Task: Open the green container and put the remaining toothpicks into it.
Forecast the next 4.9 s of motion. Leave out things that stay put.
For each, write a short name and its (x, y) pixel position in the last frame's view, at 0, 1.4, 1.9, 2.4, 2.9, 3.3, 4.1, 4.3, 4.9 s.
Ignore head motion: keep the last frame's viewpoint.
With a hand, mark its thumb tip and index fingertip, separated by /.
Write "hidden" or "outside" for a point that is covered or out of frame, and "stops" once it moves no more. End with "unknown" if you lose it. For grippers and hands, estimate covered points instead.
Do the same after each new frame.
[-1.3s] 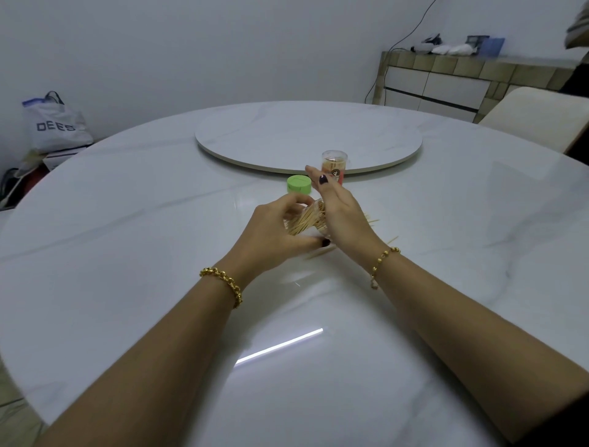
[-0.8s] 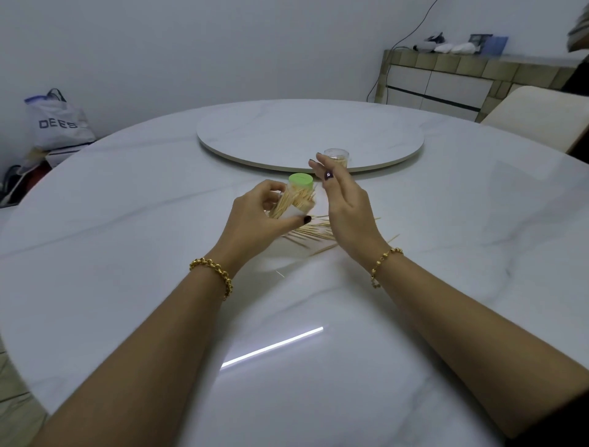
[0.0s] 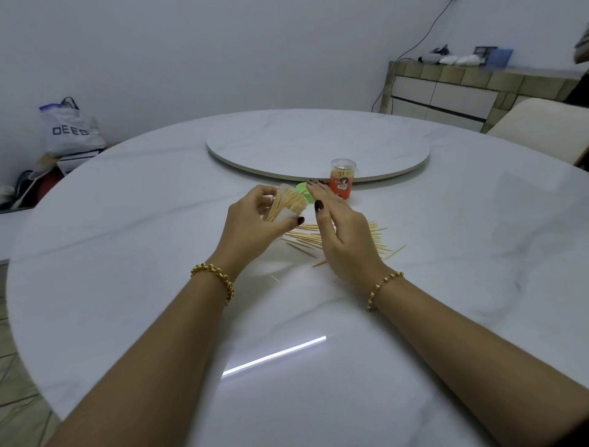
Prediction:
clear plastic toothpick container: (285, 205) (280, 206) (266, 206) (275, 207) (269, 206) (266, 204) (287, 212) stops
pile of loose toothpicks: (318, 238) (318, 238) (343, 237) (327, 239) (319, 237) (333, 238) (321, 243) (316, 241) (329, 232)
left hand: (302, 217)/(281, 191) (297, 218)/(277, 192) (282, 214)/(261, 193) (291, 216)/(272, 194) (287, 214)/(267, 192) (283, 212)/(263, 190) (303, 224)/(285, 198) stops
right hand: (321, 205)/(308, 187) (323, 209)/(312, 196) (300, 226)/(297, 234) (348, 217)/(348, 223) (312, 223)/(304, 232) (298, 233)/(295, 230) (329, 227)/(332, 239) (320, 235)/(328, 230) (331, 222)/(328, 224)

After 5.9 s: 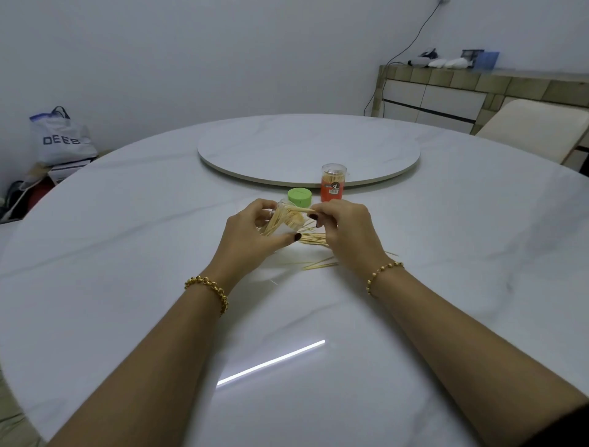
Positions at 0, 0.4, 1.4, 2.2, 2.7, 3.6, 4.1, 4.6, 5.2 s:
clear plastic toothpick container: (283, 219) (284, 222) (285, 221) (289, 221) (292, 222) (298, 225) (307, 232) (295, 221) (272, 210)
small bunch of toothpicks: (304, 210) (290, 219) (290, 219) (296, 218) (297, 218) (302, 218) (310, 228) hidden hidden
left hand: (299, 234)/(282, 207) (298, 236)/(281, 209) (299, 236)/(281, 209) (306, 234)/(287, 208) (307, 237)/(289, 208) (314, 237)/(297, 210) (324, 249)/(312, 218) (310, 235)/(293, 207) (291, 221)/(270, 198)
right hand: (321, 212)/(311, 216) (332, 233)/(308, 218) (317, 211)/(303, 192) (355, 187)/(342, 181) (362, 173)/(356, 195) (334, 191)/(317, 183) (333, 185)/(314, 176) (327, 191)/(306, 182) (314, 205)/(288, 201)

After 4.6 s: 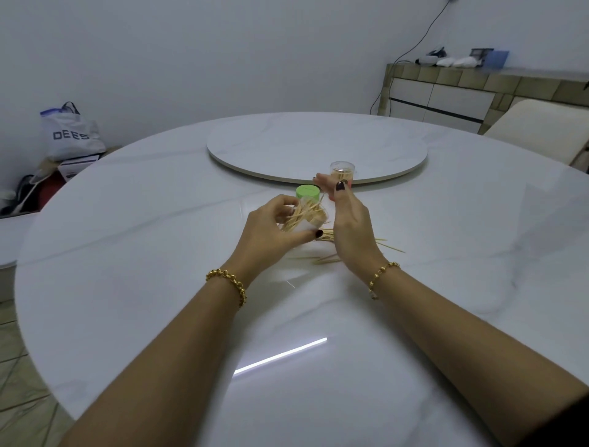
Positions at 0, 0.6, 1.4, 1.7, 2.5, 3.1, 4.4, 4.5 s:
clear plastic toothpick container: (305, 217) (283, 205) (245, 205) (229, 200) (252, 204) (262, 207) (269, 209) (269, 210)
left hand: (319, 230)/(303, 203) (301, 217)/(280, 194) (261, 212)/(241, 193) (246, 209)/(224, 190) (268, 212)/(248, 193) (280, 216)/(260, 196) (285, 219)/(266, 198) (285, 219)/(267, 198)
right hand: (337, 187)/(316, 178) (324, 201)/(298, 197) (285, 228)/(286, 216) (240, 245)/(264, 228) (319, 225)/(314, 232) (306, 236)/(308, 209) (324, 224)/(312, 220) (332, 220)/(321, 213)

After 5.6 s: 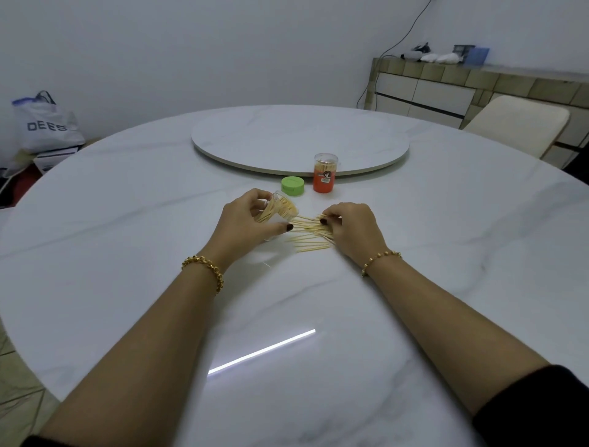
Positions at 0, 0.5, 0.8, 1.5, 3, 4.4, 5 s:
clear plastic toothpick container: (277, 210) (281, 212) (286, 210) (289, 208) (272, 206) (278, 208) (284, 208)
pile of loose toothpicks: (317, 234) (317, 234) (317, 234) (317, 234) (300, 235) (315, 231) (315, 231)
small bunch of toothpicks: (318, 221) (333, 203) (324, 184) (294, 202) hidden hidden hidden
small bunch of toothpicks: hidden hidden hidden hidden hidden (307, 228) (337, 203)
left hand: (291, 224)/(276, 198) (296, 228)/(282, 201) (299, 227)/(286, 198) (304, 225)/(293, 199) (289, 218)/(270, 195) (294, 222)/(277, 197) (301, 223)/(284, 198)
right hand: (328, 216)/(323, 219) (334, 200)/(328, 203) (328, 172)/(321, 173) (310, 194)/(293, 178) (303, 220)/(303, 230) (317, 223)/(314, 222) (337, 195)/(328, 197)

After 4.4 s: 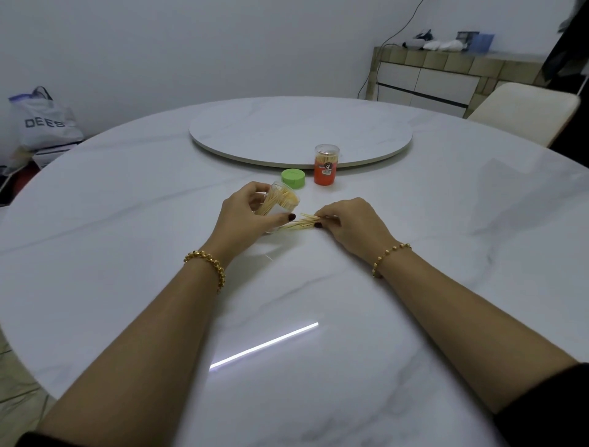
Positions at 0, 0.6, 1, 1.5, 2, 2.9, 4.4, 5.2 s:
clear plastic toothpick container: (278, 201) (284, 201) (298, 206) (298, 204) (297, 207) (280, 195) stops
small bunch of toothpicks: (308, 221) (338, 195) (337, 161) (317, 186) (298, 203) (280, 187) hidden hidden
left hand: (295, 215)/(277, 190) (302, 217)/(285, 190) (314, 222)/(300, 192) (313, 220)/(299, 191) (319, 224)/(305, 196) (299, 207)/(279, 189) (296, 208)/(275, 188) (296, 212)/(277, 191)
right hand: (318, 216)/(315, 215) (339, 187)/(330, 189) (338, 153)/(327, 157) (330, 174)/(323, 160) (312, 182)/(303, 160) (305, 191)/(290, 167) (308, 216)/(308, 221) (318, 213)/(314, 214)

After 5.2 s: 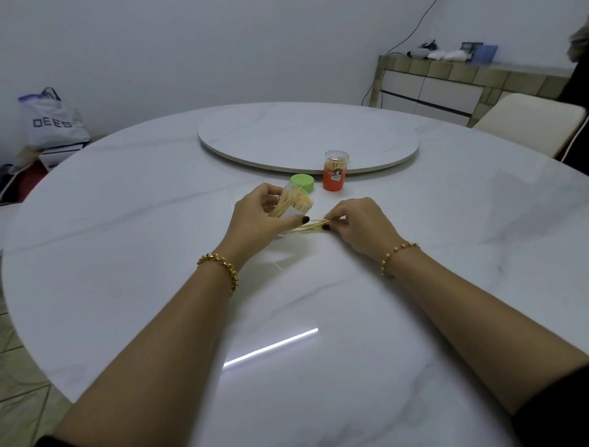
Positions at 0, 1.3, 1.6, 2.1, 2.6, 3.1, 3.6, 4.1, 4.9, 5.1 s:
clear plastic toothpick container: (292, 204) (303, 210) (303, 211) (308, 209) (300, 208) (289, 201) (286, 201) (292, 205) stops
pile of loose toothpicks: (313, 227) (313, 227) (313, 227) (313, 227) (313, 227) (313, 227) (313, 227) (313, 227) (325, 234) (327, 226)
small bunch of toothpicks: (313, 225) (309, 195) (310, 199) (310, 204) (301, 203) hidden hidden hidden hidden hidden
left hand: (308, 217)/(289, 196) (319, 224)/(304, 201) (321, 224)/(305, 202) (327, 224)/(311, 199) (318, 221)/(303, 199) (310, 209)/(293, 194) (305, 211)/(289, 194) (308, 219)/(289, 196) stops
right hand: (328, 219)/(323, 220) (317, 177)/(302, 183) (334, 168)/(302, 177) (318, 181)/(301, 186) (317, 186)/(296, 176) (306, 204)/(292, 177) (306, 203)/(291, 184) (342, 201)/(331, 198) (321, 230)/(317, 225) (331, 219)/(325, 220)

